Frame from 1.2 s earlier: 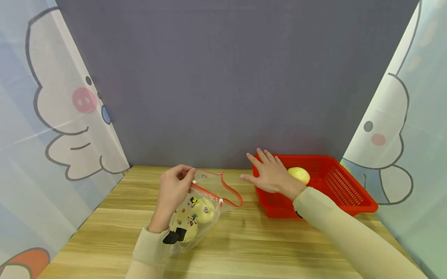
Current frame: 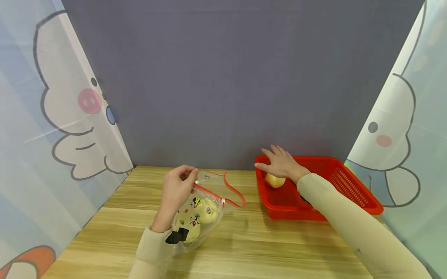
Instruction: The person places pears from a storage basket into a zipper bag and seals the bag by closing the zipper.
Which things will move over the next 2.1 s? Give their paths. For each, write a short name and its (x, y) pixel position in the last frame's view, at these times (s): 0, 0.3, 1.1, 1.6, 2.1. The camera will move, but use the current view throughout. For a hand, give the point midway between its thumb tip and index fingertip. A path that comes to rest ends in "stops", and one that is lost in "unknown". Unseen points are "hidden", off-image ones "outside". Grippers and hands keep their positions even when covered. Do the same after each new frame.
right hand: (260, 157) (263, 158) (265, 168) (268, 179) (271, 182)

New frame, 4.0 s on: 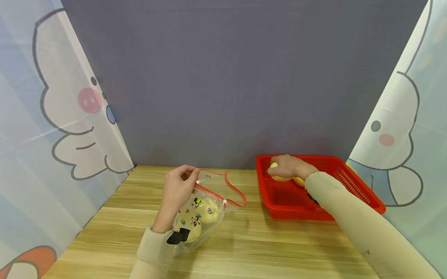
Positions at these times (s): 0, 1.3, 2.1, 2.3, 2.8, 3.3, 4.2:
yellow pear: (280, 171) (277, 168) (272, 169) (269, 169) (261, 172) (255, 177) (240, 190)
right hand: (273, 174) (273, 166) (267, 167) (265, 168) (255, 169) (249, 173) (233, 189)

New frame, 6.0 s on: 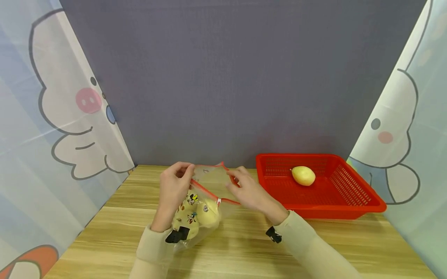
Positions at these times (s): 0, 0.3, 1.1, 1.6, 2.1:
right hand: (224, 180) (225, 175) (232, 183) (243, 178) (251, 165)

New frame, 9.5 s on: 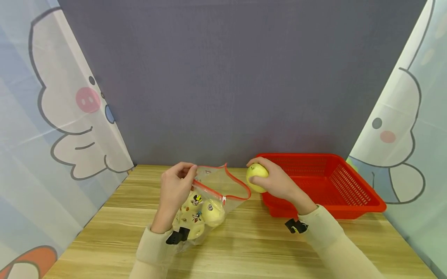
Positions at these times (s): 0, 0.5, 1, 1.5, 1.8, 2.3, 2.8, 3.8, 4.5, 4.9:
yellow pear: (258, 177) (248, 181) (243, 185) (236, 186) (233, 188) (224, 204) (226, 204) (225, 204) (224, 210) (225, 210)
left hand: (195, 170) (195, 170) (195, 170) (195, 170) (195, 170) (195, 170) (194, 169) (194, 170) (203, 176) (214, 201)
right hand: (249, 175) (240, 180) (232, 184) (225, 186) (224, 183) (227, 181) (228, 178) (221, 174) (224, 169) (225, 169)

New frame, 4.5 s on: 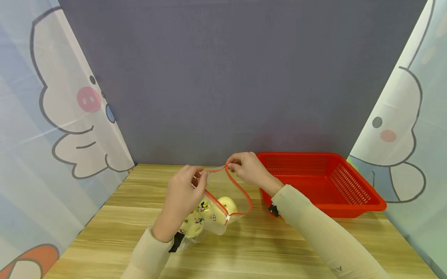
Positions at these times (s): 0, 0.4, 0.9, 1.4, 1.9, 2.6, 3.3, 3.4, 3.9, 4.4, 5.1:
clear zipper bag with red seal: (210, 206) (213, 204) (209, 206) (209, 204) (212, 201) (216, 197) (227, 194) (228, 194) (230, 196) (231, 200) (232, 201)
yellow pear: (212, 215) hidden hidden hidden hidden (222, 221) (226, 218) (227, 218) (229, 217) (230, 223) (232, 223)
yellow pear: (226, 209) (227, 209) (226, 210) (224, 209) (221, 204) (223, 195) (230, 193) (230, 193) (234, 191) (235, 196) (236, 198)
left hand: (205, 175) (216, 200) (228, 232) (217, 224) (202, 204) (187, 180) (190, 167) (190, 167) (186, 166) (189, 169) (190, 169)
right hand: (226, 169) (226, 168) (225, 168) (224, 169) (226, 167) (241, 159) (265, 159) (268, 160) (280, 160) (280, 167) (280, 166)

